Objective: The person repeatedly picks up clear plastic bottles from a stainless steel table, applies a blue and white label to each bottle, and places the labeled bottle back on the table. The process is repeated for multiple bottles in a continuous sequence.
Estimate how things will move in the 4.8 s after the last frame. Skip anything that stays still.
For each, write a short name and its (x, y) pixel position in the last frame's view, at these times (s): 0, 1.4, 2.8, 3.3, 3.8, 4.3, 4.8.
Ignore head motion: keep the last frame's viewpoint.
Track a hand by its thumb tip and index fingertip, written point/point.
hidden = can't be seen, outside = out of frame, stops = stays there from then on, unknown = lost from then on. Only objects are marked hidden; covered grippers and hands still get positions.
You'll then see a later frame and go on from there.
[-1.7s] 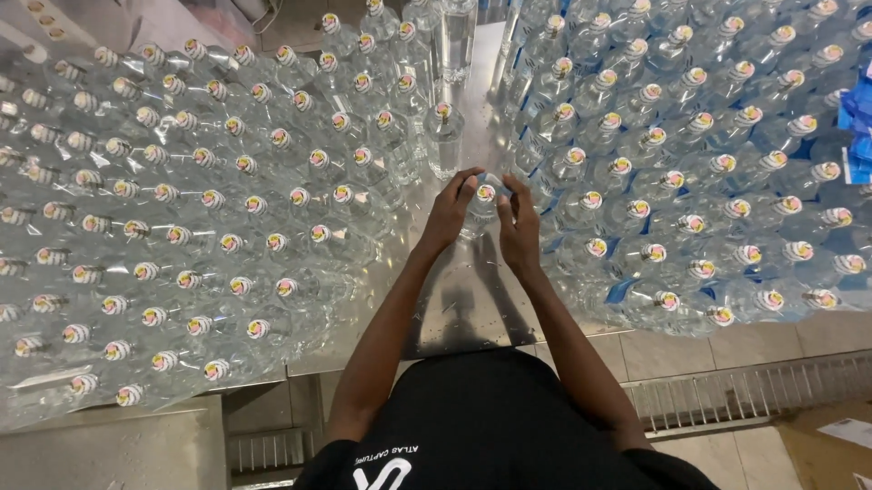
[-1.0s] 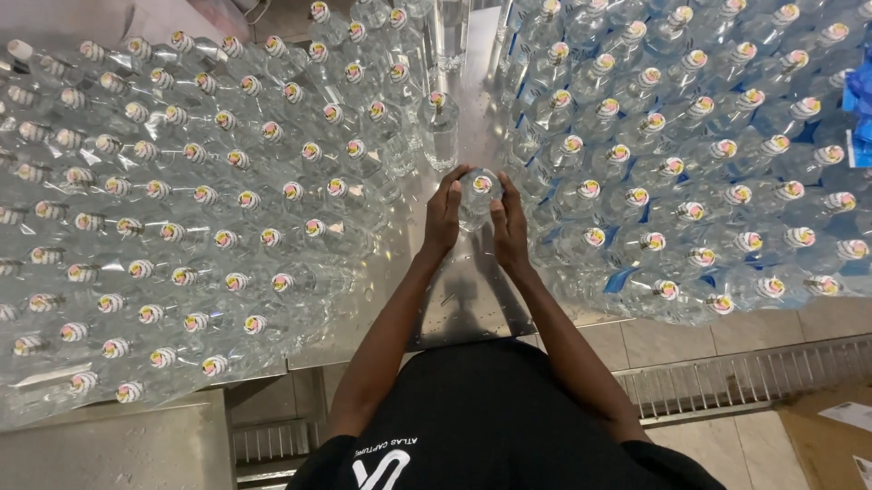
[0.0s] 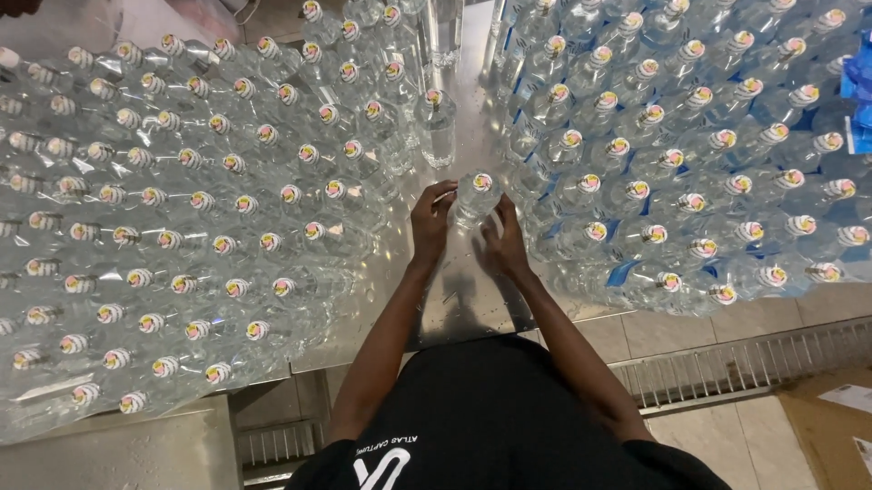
clear plastic bottle: (477, 195) (588, 284) (596, 274) stops
clear plastic bottle: (436, 127) (436, 127) (436, 127) (436, 127) (437, 131) (450, 219) (452, 234)
blue and white label: hidden hidden (665, 204) (506, 269) (396, 314) (411, 300) (443, 275)
left hand: (451, 193)/(455, 185) (557, 284)/(553, 269) (621, 217)/(615, 191) (412, 242)/(439, 277) (378, 295)/(373, 303) (406, 298)/(400, 288) (467, 279)/(440, 278)
right hand: (482, 221)/(499, 186) (578, 302)/(583, 306) (696, 202)/(702, 184) (432, 260)/(450, 282) (411, 163)/(448, 123) (434, 245)/(460, 215) (471, 264)/(466, 280)

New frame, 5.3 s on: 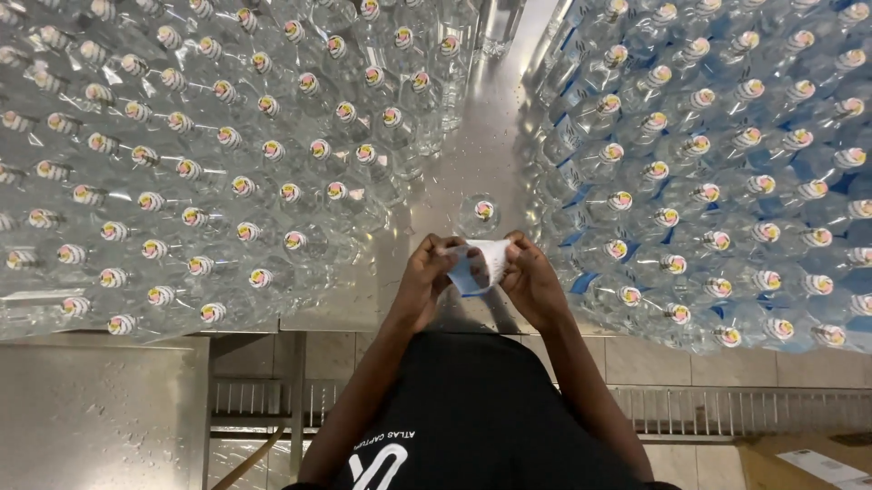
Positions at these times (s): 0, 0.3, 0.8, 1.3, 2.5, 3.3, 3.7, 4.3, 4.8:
clear plastic bottle: (477, 220) (477, 220) (477, 220) (481, 217) (480, 220) (477, 222) (501, 278) (592, 337) (596, 330)
blue and white label: (478, 265) (482, 213) (494, 193) (484, 195) hidden hidden hidden (578, 321) (579, 315)
left hand: (459, 252)/(443, 252) (476, 188)/(469, 185) (485, 191)/(490, 189) (470, 196)/(478, 183) (446, 215)/(459, 201) (451, 219)/(454, 219) (478, 263)/(483, 266) (574, 327)/(572, 327) (575, 320)/(578, 314)
right hand: (508, 247)/(507, 244) (504, 220)/(510, 209) (499, 192)/(498, 177) (501, 203)/(489, 188) (511, 217)/(500, 195) (460, 243)/(493, 206) (481, 282)/(525, 262) (558, 331)/(599, 343) (564, 325)/(603, 336)

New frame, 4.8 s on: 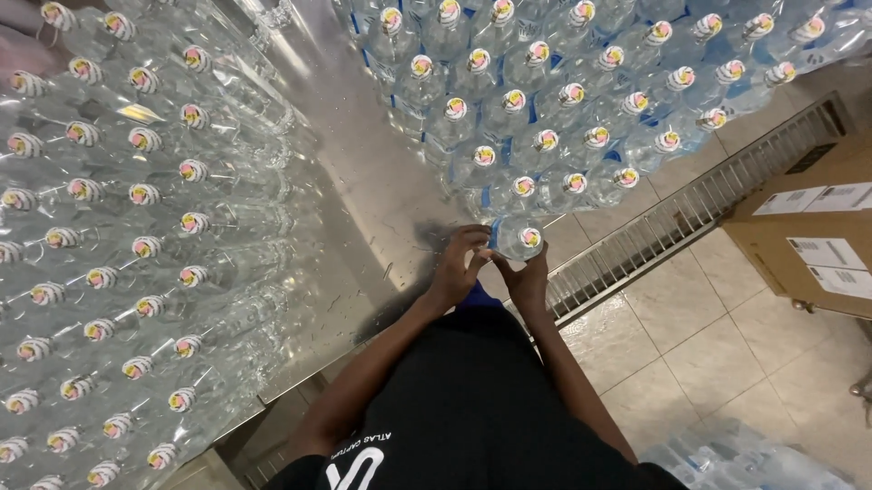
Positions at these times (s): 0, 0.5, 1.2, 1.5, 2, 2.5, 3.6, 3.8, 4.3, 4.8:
clear plastic bottle: outside outside outside outside outside outside (331, 118) (355, 180) (369, 206) (369, 206)
blue and white label: hidden hidden hidden (627, 7) (371, 255) (296, 289) (301, 297) (299, 284) (346, 295) (359, 283)
left hand: (488, 247)/(489, 239) (430, 233)/(425, 221) (395, 239)/(389, 229) (469, 154)/(460, 126) (356, 259)/(364, 217) (296, 281)/(292, 278) (306, 292)/(302, 293) (314, 280)/(300, 282) (360, 287)/(335, 295) (328, 302)/(329, 292)
right hand: (489, 251)/(531, 237) (680, 122)/(685, 109) outside outside (352, 289)/(373, 275) (267, 253)/(296, 250) (302, 152)/(328, 97) (318, 214)/(348, 164) (349, 269)/(355, 284) (368, 244)/(370, 250)

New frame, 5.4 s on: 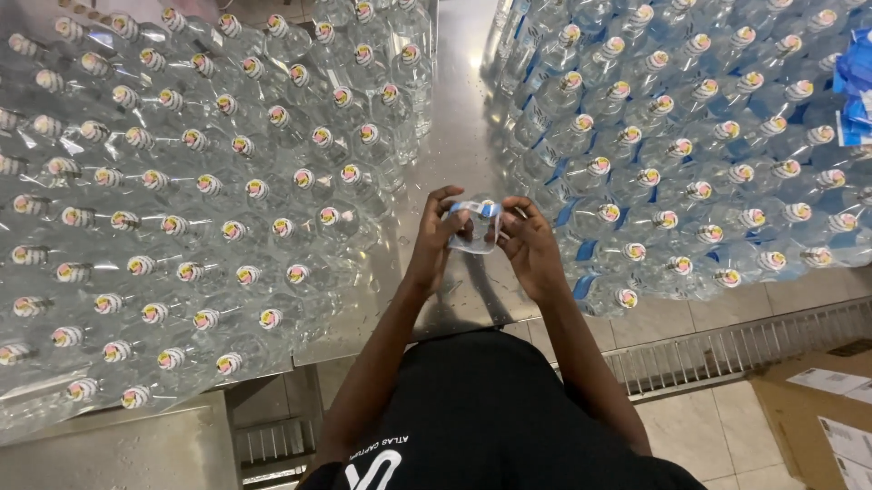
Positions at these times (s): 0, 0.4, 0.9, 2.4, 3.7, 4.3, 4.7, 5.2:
clear plastic bottle: (477, 223) (477, 223) (480, 223) (485, 220) (482, 216) (482, 219) (481, 219) (487, 199)
blue and white label: (474, 226) (483, 199) (485, 197) hidden hidden hidden hidden hidden
left hand: (468, 211)/(461, 192) (493, 184)/(482, 185) (473, 193)/(477, 189) (466, 204)/(479, 185) (453, 200)/(472, 192) (454, 210)/(458, 208) (451, 207)/(455, 209) (485, 222)/(466, 181)
right hand: (507, 215)/(506, 204) (506, 203)/(508, 200) (507, 207)/(498, 190) (511, 215)/(505, 195) (512, 212)/(500, 195) (504, 229)/(507, 207) (462, 243)/(495, 211) (485, 248)/(507, 212)

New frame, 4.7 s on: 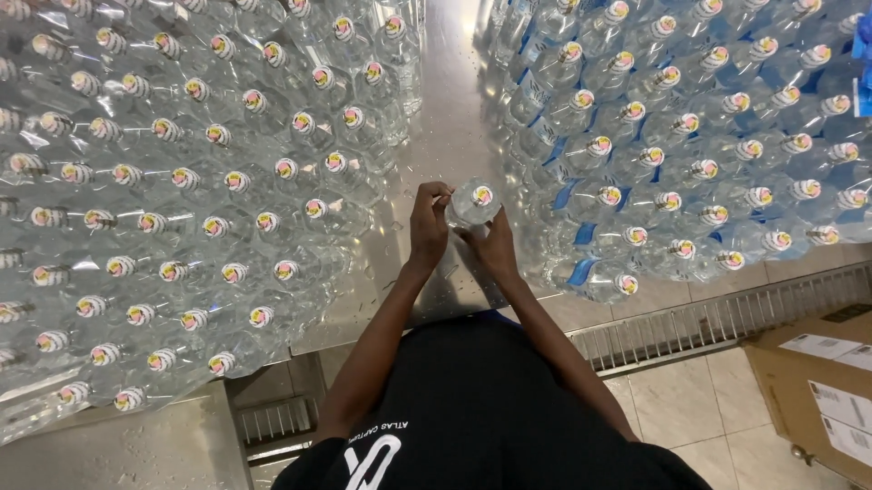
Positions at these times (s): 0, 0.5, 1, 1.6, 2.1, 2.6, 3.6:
clear plastic bottle: (474, 206) (482, 182) (480, 0) outside stops
blue and white label: hidden hidden hidden hidden hidden outside (414, 279)
left hand: (443, 193)/(447, 195) (480, 206)/(459, 164) (484, 51)/(446, 15) outside (476, 165)/(461, 144) (557, 178)/(556, 161) (386, 276)/(407, 268)
right hand: (455, 230)/(489, 194) (479, 236)/(502, 196) (696, 294)/(690, 258) outside outside outside (412, 232)/(435, 255)

